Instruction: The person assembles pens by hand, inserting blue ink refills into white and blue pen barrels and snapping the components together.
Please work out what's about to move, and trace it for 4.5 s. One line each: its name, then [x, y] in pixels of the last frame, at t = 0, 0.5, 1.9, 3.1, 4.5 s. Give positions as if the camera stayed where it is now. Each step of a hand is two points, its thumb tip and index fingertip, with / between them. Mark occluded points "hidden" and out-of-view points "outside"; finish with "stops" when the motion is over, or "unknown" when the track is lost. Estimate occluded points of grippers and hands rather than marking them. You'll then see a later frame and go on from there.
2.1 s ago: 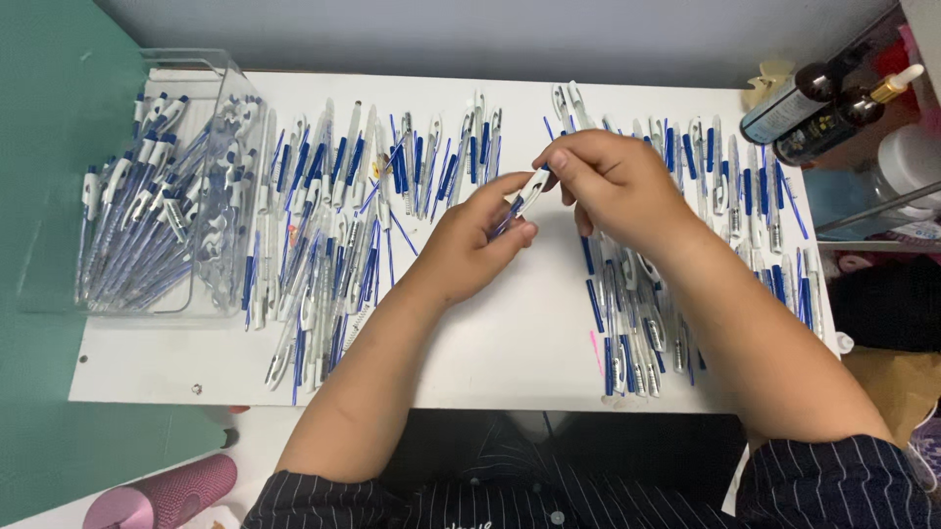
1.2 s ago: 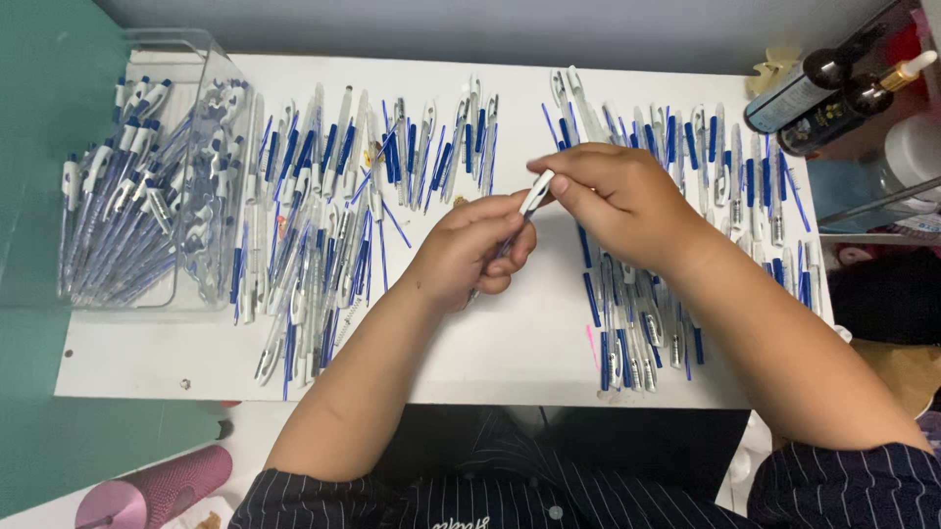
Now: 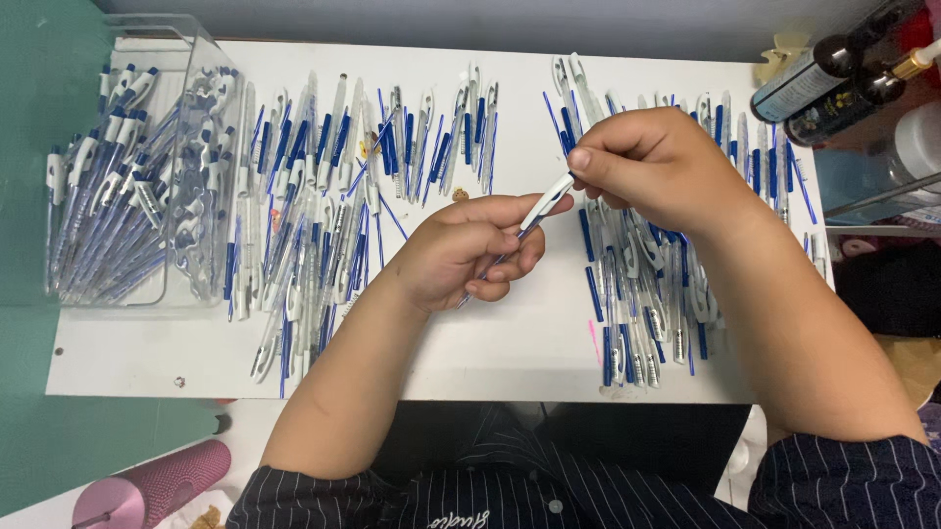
clear pen with white clip and blue button: [522, 232] [530, 282] hidden hidden hidden
clear pen barrel with white clip: hidden hidden [675, 202] [505, 209] [516, 218]
left hand: [510, 252]/[563, 207] [522, 289]/[587, 260] [276, 184]/[246, 130] [528, 221]/[522, 190] [531, 224]/[538, 191]
right hand: [576, 162]/[571, 180] [597, 240]/[609, 275] [656, 200]/[657, 200] [669, 193]/[659, 180] [583, 181]/[584, 171]

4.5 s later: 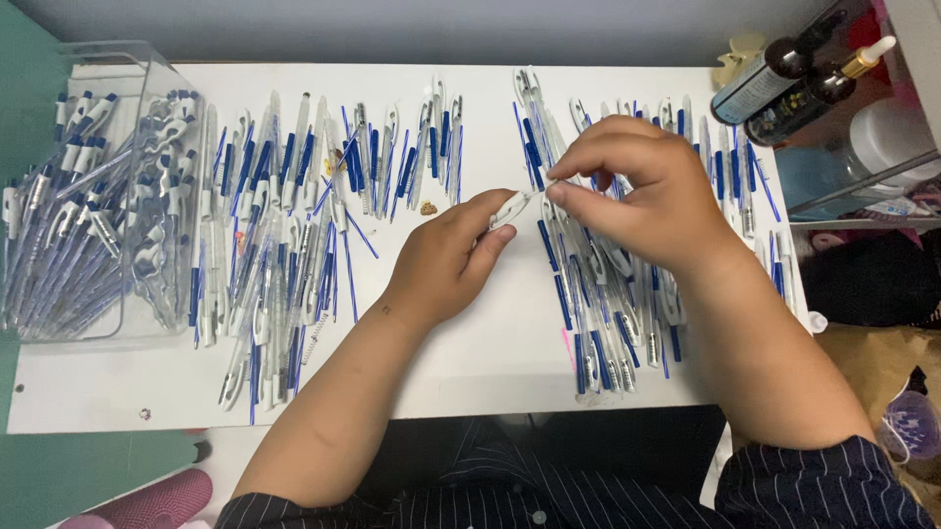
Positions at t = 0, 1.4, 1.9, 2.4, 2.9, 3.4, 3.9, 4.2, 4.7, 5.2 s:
clear pen barrel with white clip: [491, 225] [480, 208] [479, 207] [490, 212] [494, 215] [496, 220] [503, 225] [481, 205] [472, 196] [455, 183]
thin blue ink refill: [522, 137] hidden [504, 112] [542, 162] [523, 177] [597, 149] [588, 135] hidden hidden hidden
dark blue pen plunger: [535, 168] [535, 168] [535, 168] [535, 168] [535, 168] [535, 168] [535, 168] [535, 168] [534, 155] [532, 142]
left hand: [506, 230]/[512, 197] [489, 213]/[500, 181] [489, 213]/[497, 179] [495, 217]/[517, 190] [496, 212]/[524, 199] [503, 228]/[527, 195] [507, 232]/[535, 202] [486, 212]/[514, 178] [476, 202]/[495, 172] [453, 182]/[491, 170]
right hand: [553, 186]/[554, 176] [515, 117]/[522, 115] [510, 114]/[528, 117] [533, 160]/[517, 126] [526, 186]/[517, 174] [602, 120]/[612, 103] [605, 104]/[612, 98] [563, 121]/[538, 95] [524, 160]/[535, 160] [528, 148]/[522, 144]

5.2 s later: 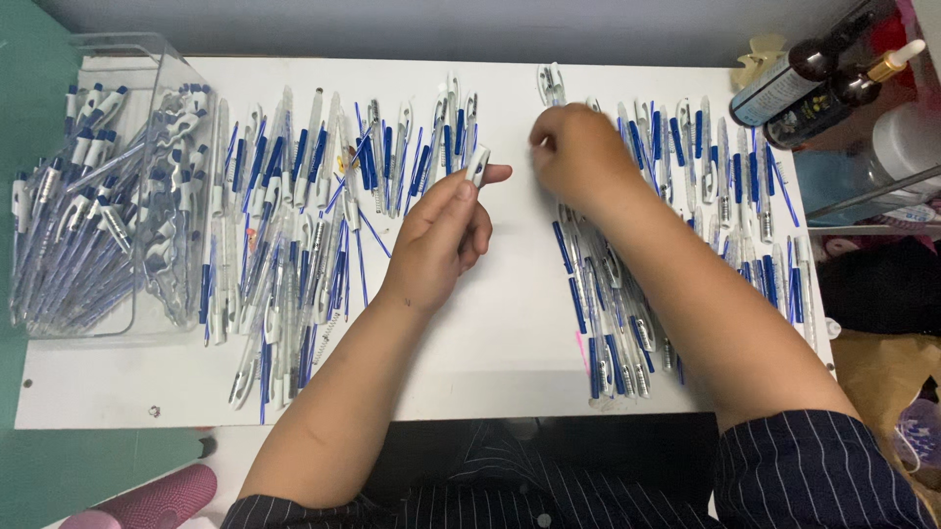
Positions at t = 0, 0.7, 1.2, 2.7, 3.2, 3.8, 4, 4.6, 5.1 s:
clear pen barrel with white clip: [469, 185] [481, 193] [515, 225] [529, 247] [539, 249] [550, 270] [551, 264] [545, 252] [545, 260]
dark blue pen plunger: [547, 144] [554, 154] [576, 182] [574, 230] [584, 212] [605, 236] [596, 216] [584, 205] [585, 220]
left hand: [468, 184]/[505, 172] [479, 190]/[515, 186] [518, 224]/[543, 216] [536, 246]/[552, 238] [537, 249]/[566, 244] [548, 280]/[576, 246] [546, 270]/[578, 245] [539, 249]/[579, 247] [541, 255]/[578, 270]
right hand: [541, 150]/[535, 145] [552, 135]/[539, 121] [589, 157]/[592, 151] [575, 208]/[571, 211] [592, 192]/[568, 165] [604, 232]/[586, 231] [594, 203]/[574, 210] [603, 168]/[574, 193] [585, 180]/[592, 201]

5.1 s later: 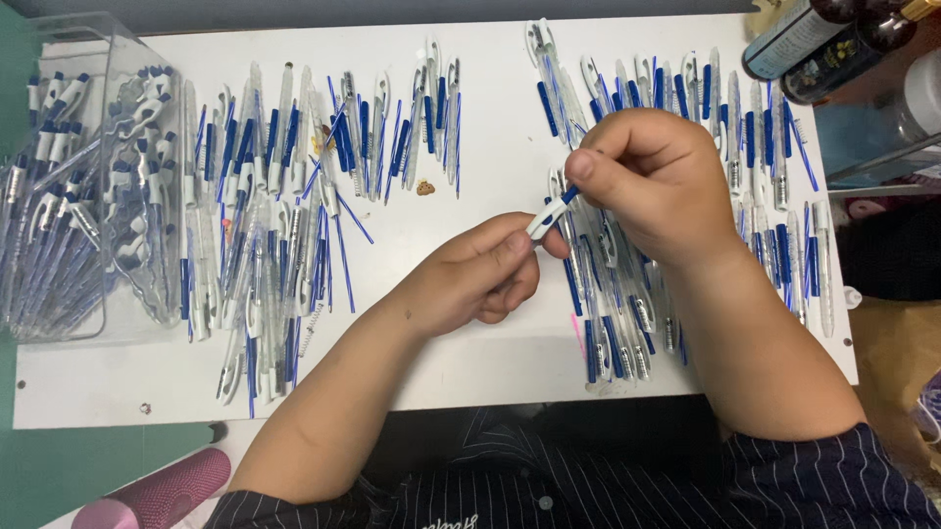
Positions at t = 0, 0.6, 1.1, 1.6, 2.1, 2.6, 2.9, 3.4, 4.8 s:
clear pen barrel with white clip: [528, 238] [519, 233] [508, 238] [514, 247] [516, 248] [517, 249] [516, 247] [515, 248] [523, 262]
dark blue pen plunger: [570, 193] [553, 182] [540, 175] [553, 182] [554, 183] [555, 186] hidden hidden [583, 192]
left hand: [523, 232]/[566, 246] [511, 224]/[550, 238] [502, 216]/[549, 222] [513, 228]/[556, 239] [514, 230]/[558, 241] [518, 229]/[555, 239] [519, 231]/[556, 233] [515, 226]/[557, 233] [524, 264]/[574, 240]
right hand: [567, 149]/[577, 171] [548, 163]/[523, 180] [548, 179]/[539, 165] [559, 158]/[549, 158] [554, 154]/[550, 163] [554, 163]/[561, 170] [548, 155]/[556, 180] [551, 150]/[560, 176] [587, 184]/[584, 175]

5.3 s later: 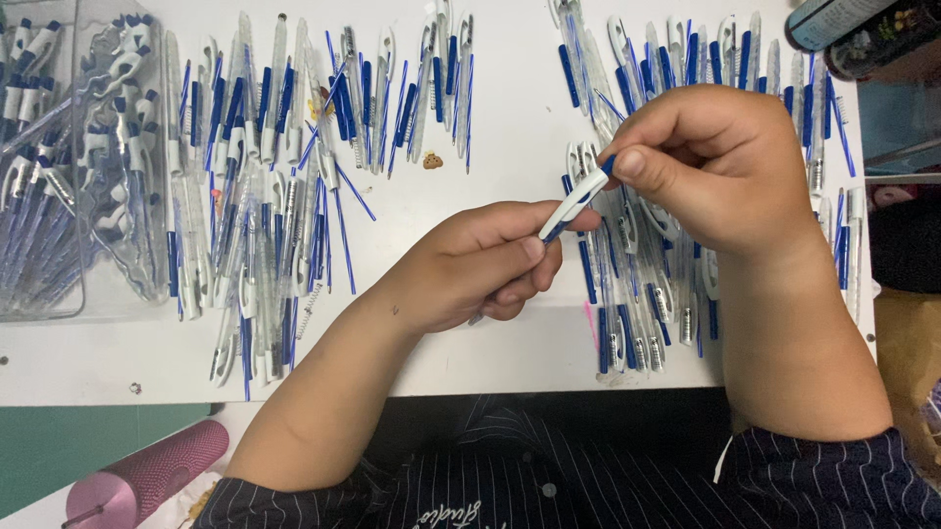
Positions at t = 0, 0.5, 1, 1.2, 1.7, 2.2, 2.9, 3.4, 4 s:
clear pen barrel with white clip: [540, 242] [534, 242] [516, 185] [530, 175] [146, 101] hidden hidden hidden hidden
dark blue pen plunger: [607, 166] [603, 162] [545, 134] [559, 120] [112, 29] hidden hidden hidden hidden
clear pen barrel with white clip: hidden hidden hidden hidden hidden [704, 153] [538, 203] [494, 152] [499, 163]
left hand: [544, 245]/[594, 220] [530, 225]/[588, 214] [514, 186]/[548, 152] [523, 165]/[561, 102] [168, 126]/[184, 121] [174, 146]/[126, 102] [516, 212]/[541, 166] [485, 162]/[490, 142] [501, 174]/[495, 156]
right hand: [613, 153]/[612, 154] [613, 156]/[606, 142] [581, 168]/[571, 104] [753, 119]/[792, 20] [935, 183]/[932, 136] [695, 174]/[697, 147] [555, 203]/[550, 191] [640, 181]/[630, 161] [614, 218]/[607, 202]

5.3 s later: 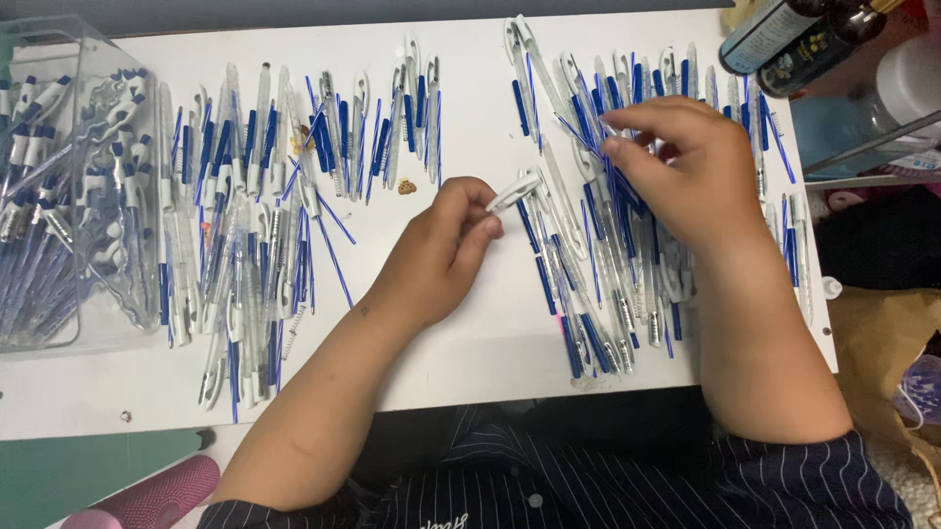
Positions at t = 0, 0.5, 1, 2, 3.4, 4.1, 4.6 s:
clear pen barrel with white clip: [493, 207] [491, 208] [485, 201] [486, 208] [461, 189] [472, 195] [485, 204]
thin blue ink refill: [584, 143] [572, 139] [575, 163] [566, 176] hidden hidden hidden
dark blue pen plunger: [520, 107] [520, 107] [520, 107] [520, 107] [506, 138] [570, 160] [564, 174]
left hand: [492, 223]/[493, 207] [489, 219]/[489, 205] [481, 215]/[483, 199] [479, 217]/[483, 208] [459, 207]/[461, 181] [470, 210]/[472, 192] [477, 220]/[483, 200]
right hand: [610, 148]/[608, 125] [597, 155]/[594, 149] [611, 152]/[597, 151] [626, 158]/[587, 161] [518, 132]/[504, 122] [600, 150]/[595, 140] [596, 156]/[590, 153]

